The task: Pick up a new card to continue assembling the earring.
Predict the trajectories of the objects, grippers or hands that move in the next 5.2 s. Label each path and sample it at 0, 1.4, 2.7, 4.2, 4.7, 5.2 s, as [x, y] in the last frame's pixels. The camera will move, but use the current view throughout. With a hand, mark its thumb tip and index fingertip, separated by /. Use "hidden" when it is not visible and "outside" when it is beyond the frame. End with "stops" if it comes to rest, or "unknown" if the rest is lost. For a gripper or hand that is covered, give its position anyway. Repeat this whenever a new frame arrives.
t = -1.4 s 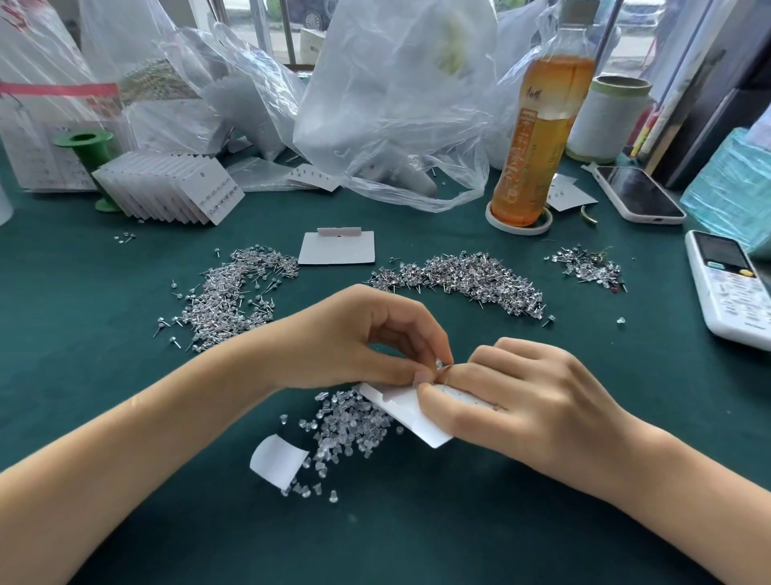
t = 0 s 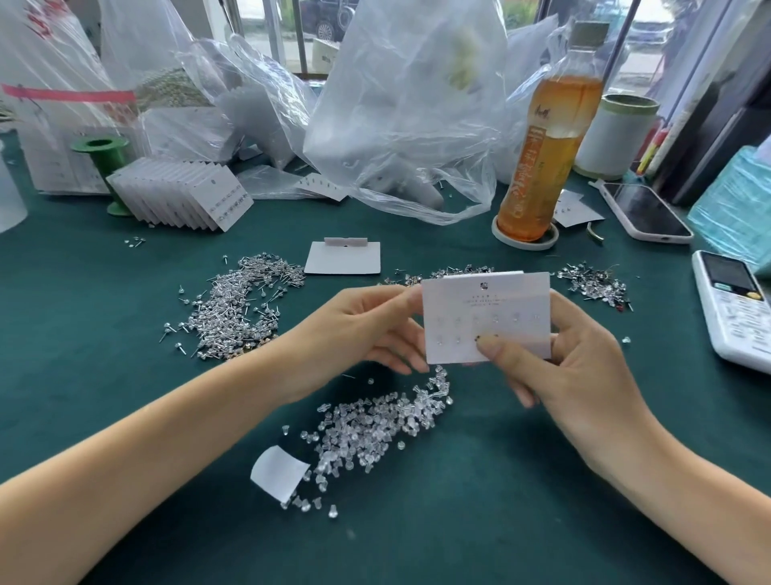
white earring display card: [487, 317] [482, 320] [493, 301] [433, 420] stops
left hand: [424, 291]/[449, 317] [432, 321]/[439, 327] [418, 389]/[424, 387] [446, 380]/[452, 377] [443, 381]/[449, 378] [442, 394]/[449, 389]
right hand: [483, 343]/[481, 306] [471, 362]/[463, 314] [507, 320]/[493, 290] [474, 379]/[436, 395] [473, 377]/[435, 395] [480, 383]/[432, 399]

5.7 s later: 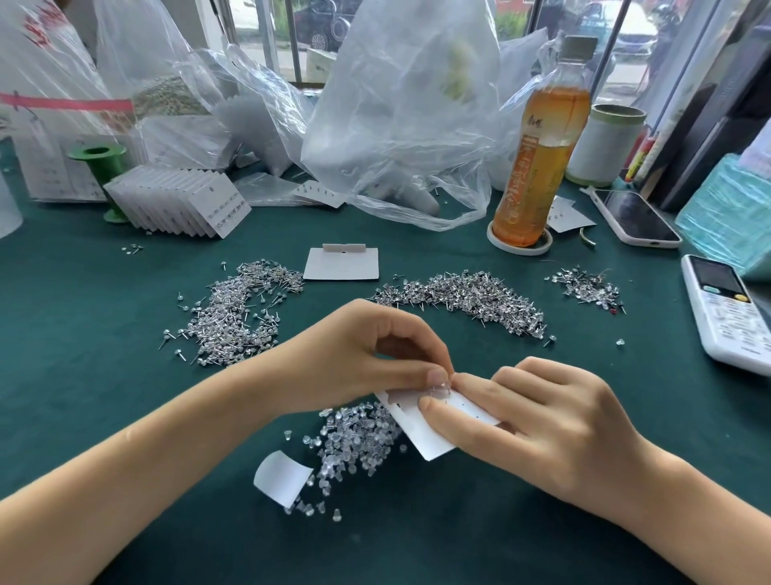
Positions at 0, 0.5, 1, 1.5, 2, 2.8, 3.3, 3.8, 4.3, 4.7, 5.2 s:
white earring display card: [434, 417] [432, 427] [434, 432] [431, 351] [433, 302] [365, 318] [393, 311] [392, 321] stops
left hand: [446, 376]/[451, 375] [446, 387]/[448, 390] [447, 397]/[452, 398] [431, 290]/[452, 306] [439, 344]/[435, 253] [380, 350]/[373, 274] [404, 344]/[392, 271] [405, 355]/[397, 278] [410, 364]/[403, 280] [409, 357]/[405, 277] [408, 359]/[402, 269]
right hand: [467, 385]/[432, 386] [468, 387]/[432, 399] [465, 390]/[429, 400] [460, 361]/[430, 361] [450, 314]/[434, 289] [463, 320]/[460, 307] [454, 311]/[457, 307] [440, 330]/[430, 313] [432, 342]/[430, 333] [428, 329]/[421, 315] [491, 322]/[493, 320]

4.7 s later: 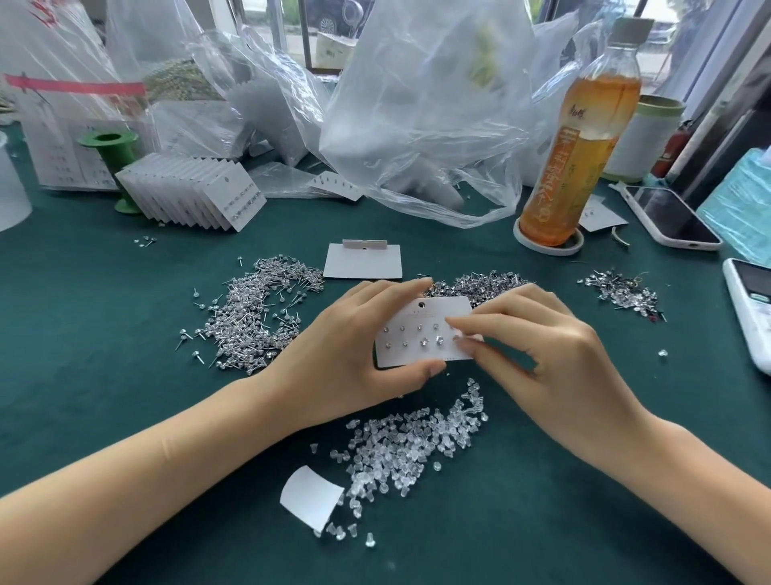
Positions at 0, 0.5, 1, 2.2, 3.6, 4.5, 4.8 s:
white earring display card: [424, 332] [428, 331] [431, 339] [432, 347] [427, 334] [429, 331] [430, 326]
left hand: [444, 368]/[437, 279] [444, 370]/[434, 271] [448, 376]/[440, 278] [450, 386]/[448, 293] [443, 374]/[438, 277] [443, 369]/[434, 274] [445, 370]/[438, 269]
right hand: [463, 337]/[455, 321] [524, 328]/[527, 326] [522, 331]/[521, 326] [504, 329]/[503, 322] [480, 351]/[480, 343] [476, 335]/[465, 323] [472, 324]/[466, 302]

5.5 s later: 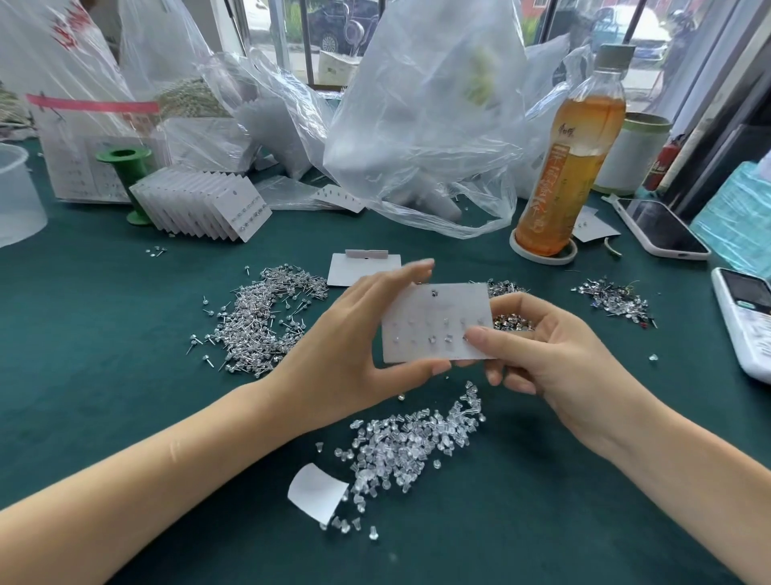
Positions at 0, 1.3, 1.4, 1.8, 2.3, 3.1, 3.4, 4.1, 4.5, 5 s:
white earring display card: [437, 322] [485, 284] [486, 283] [485, 284] [421, 375] [433, 393] [432, 393] [431, 394] [431, 397] [434, 391]
left hand: [446, 369]/[433, 263] [469, 381]/[484, 377] [474, 382]/[484, 379] [440, 337]/[441, 342] [448, 327]/[454, 331] [456, 360]/[458, 367] [455, 356]/[456, 365] [451, 360]/[455, 369] [455, 366]/[457, 375] [457, 359]/[457, 370]
right hand: [471, 340]/[471, 318] [512, 303]/[518, 289] [515, 302]/[520, 288] [505, 304]/[526, 293] [483, 357]/[472, 367] [471, 368]/[459, 373] [472, 366]/[455, 371] [470, 365]/[456, 374] [467, 371]/[456, 377] [473, 366]/[461, 375]

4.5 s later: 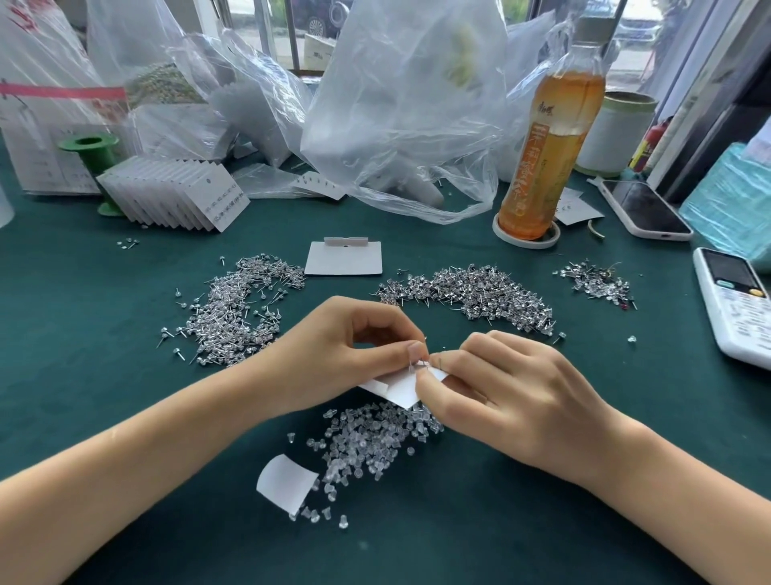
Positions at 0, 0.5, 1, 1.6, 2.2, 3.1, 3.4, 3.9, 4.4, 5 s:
white earring display card: [402, 384] [405, 377] [403, 379] [406, 375] [406, 377] [401, 389] [390, 395] [395, 385] [476, 268] [465, 272]
left hand: [426, 352]/[430, 361] [428, 345]/[430, 355] [424, 348]/[430, 361] [428, 345]/[430, 355] [428, 346]/[428, 353] [426, 360]/[427, 369] [428, 370]/[423, 378] [423, 363]/[426, 370] [414, 333]/[416, 331] [453, 369]/[467, 370]
right hand: [440, 356]/[426, 362] [445, 351]/[431, 360] [443, 354]/[430, 362] [445, 349]/[434, 356] [445, 351]/[431, 360] [445, 356]/[425, 365] [440, 367]/[421, 373] [442, 358]/[429, 363] [502, 290]/[522, 276] [492, 293]/[512, 274]

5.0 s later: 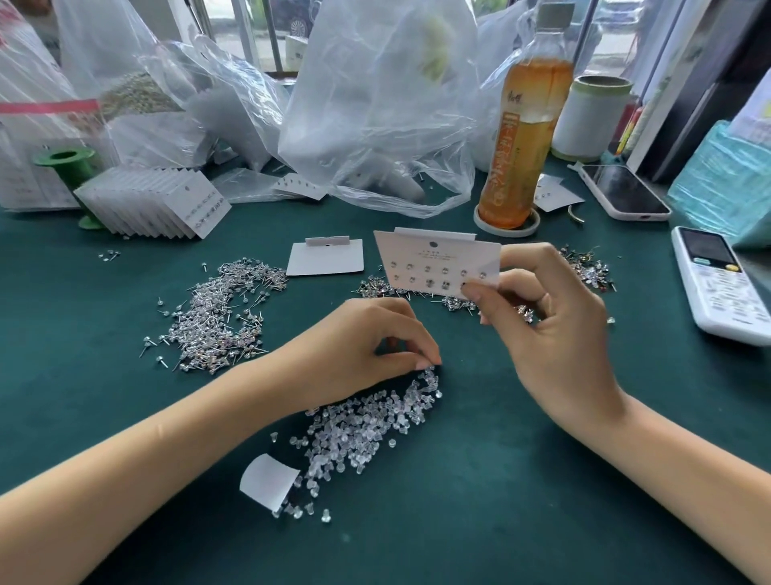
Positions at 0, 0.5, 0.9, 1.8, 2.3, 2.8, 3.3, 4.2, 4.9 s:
white earring display card: [436, 264] [400, 308] [370, 385] [373, 392] [371, 395] [368, 383] [362, 392] [357, 393] [377, 323]
left hand: [434, 361]/[447, 361] [383, 316]/[385, 316] [416, 349]/[416, 353] [415, 355]/[418, 357] [412, 367]/[416, 369] [407, 354]/[410, 356] [402, 364]/[407, 367] [404, 370]/[408, 368] [357, 241]/[392, 275]
right hand: [464, 283]/[480, 263] [458, 309]/[450, 304] [418, 353]/[404, 359] [424, 359]/[403, 375] [421, 366]/[403, 380] [421, 360]/[394, 369] [421, 365]/[392, 377] [418, 359]/[392, 375] [425, 334]/[412, 320]

